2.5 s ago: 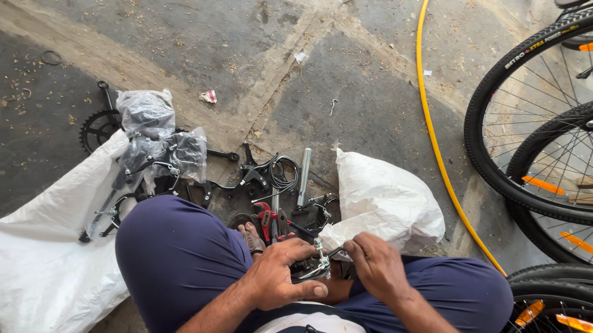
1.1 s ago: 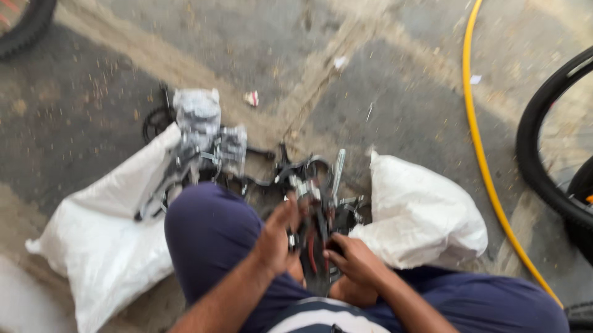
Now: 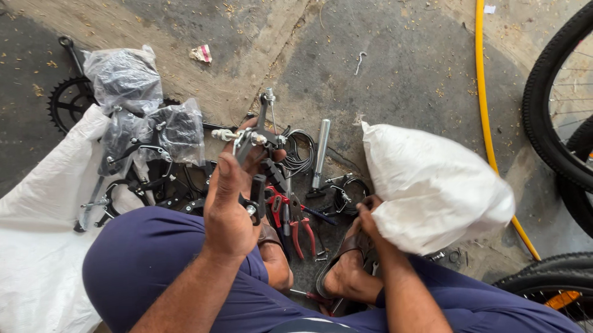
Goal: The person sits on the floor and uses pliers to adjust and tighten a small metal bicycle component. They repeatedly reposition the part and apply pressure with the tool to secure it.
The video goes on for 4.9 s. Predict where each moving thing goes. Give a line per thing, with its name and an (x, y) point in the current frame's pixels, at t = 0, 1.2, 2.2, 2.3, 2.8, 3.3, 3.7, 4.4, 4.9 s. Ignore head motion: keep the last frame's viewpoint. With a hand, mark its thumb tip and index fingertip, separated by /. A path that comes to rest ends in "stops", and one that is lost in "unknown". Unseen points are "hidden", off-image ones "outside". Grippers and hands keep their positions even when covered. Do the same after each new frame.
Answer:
black and silver brake caliper: (252, 153) (229, 142) (234, 191) (236, 193) (295, 245) (322, 247) (340, 247) (328, 257) (339, 237)
silver open-ended spanner: hidden hidden hidden hidden hidden hidden (378, 257) (369, 244) (405, 260)
left hand: (220, 161)/(256, 123) (176, 153)/(233, 115) (253, 177)/(255, 170) (250, 182)/(253, 174) (271, 234)/(302, 222) (312, 250)/(338, 224) (336, 259)/(352, 231) (308, 260)/(350, 234) (325, 238)/(353, 219)
right hand: (350, 192)/(358, 187) (303, 237)/(310, 225) (387, 318)/(391, 312) (382, 319)/(386, 312) (384, 256)/(384, 252) (585, 292)/(586, 277) (399, 268)/(391, 255) (362, 254)/(358, 247) (406, 268)/(424, 246)

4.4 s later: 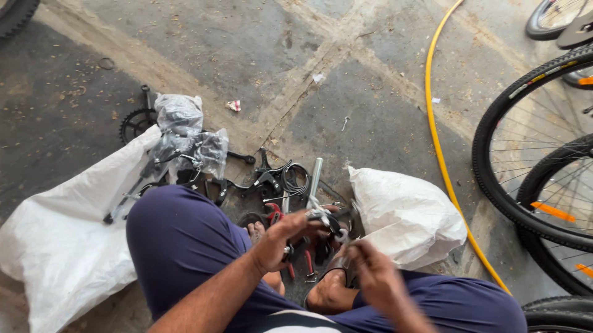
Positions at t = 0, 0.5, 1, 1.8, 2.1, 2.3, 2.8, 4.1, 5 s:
black and silver brake caliper: (318, 224) (327, 221) (328, 233) (329, 220) (331, 225) (328, 220) (324, 218) (321, 225) (330, 254)
silver open-ended spanner: (352, 244) (375, 230) (355, 233) (360, 231) (354, 233) (350, 238) (353, 255) (356, 229) (351, 250)
left hand: (304, 218)/(334, 212) (316, 214)/(338, 213) (324, 234)/(338, 228) (323, 228)/(336, 208) (326, 237)/(337, 216) (316, 232)/(337, 210) (315, 223)/(333, 202) (312, 230)/(337, 210) (323, 273)/(338, 233)
right hand: (346, 251)/(343, 248) (376, 238)/(387, 217) (361, 237)/(360, 230) (370, 237)/(369, 225) (367, 242)/(363, 230) (348, 236)/(343, 244) (346, 252)/(340, 254) (354, 236)/(364, 238) (351, 251)/(341, 236)

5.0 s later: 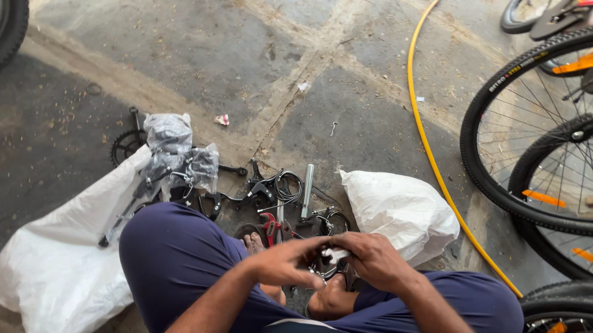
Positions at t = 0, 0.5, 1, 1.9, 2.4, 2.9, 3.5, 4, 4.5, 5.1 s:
black and silver brake caliper: (324, 259) (314, 242) (313, 262) (314, 241) (314, 242) (310, 242) (311, 240) (315, 231) (313, 243) (313, 242)
silver open-ended spanner: (345, 253) (333, 245) (334, 266) (336, 247) (337, 245) (325, 250) (326, 234) (338, 242) (346, 245) (355, 248)
left hand: (317, 279)/(331, 238) (314, 251)/(317, 223) (300, 284)/(322, 245) (317, 265)/(317, 231) (309, 233)/(325, 233) (302, 227)/(322, 230) (310, 231)/(319, 227) (314, 230)/(322, 228) (317, 237)/(324, 237) (312, 224)/(321, 232)
right hand: (345, 254)/(333, 240) (337, 252)/(336, 247) (338, 273)/(337, 269) (323, 254)/(322, 240) (326, 251)/(325, 236) (314, 248)/(323, 242) (337, 241)/(328, 231) (339, 247)/(340, 243) (337, 247)/(338, 244) (353, 249)/(358, 242)

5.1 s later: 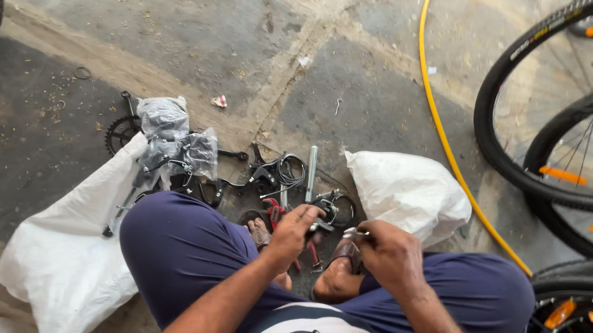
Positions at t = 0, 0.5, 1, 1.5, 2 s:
black and silver brake caliper: (316, 228) (322, 218) (317, 231) (320, 250) (314, 247)
silver open-ended spanner: (359, 234) (347, 227) (341, 238) (338, 251) (328, 238)
left hand: (314, 210)/(325, 217) (296, 200)/(301, 200) (312, 210)/(321, 223) (322, 231)/(324, 226) (309, 218)/(325, 226)
right hand: (358, 235)/(362, 227) (331, 227)/(329, 227) (338, 241)/(336, 236) (339, 256)/(337, 251) (331, 245)/(343, 249)

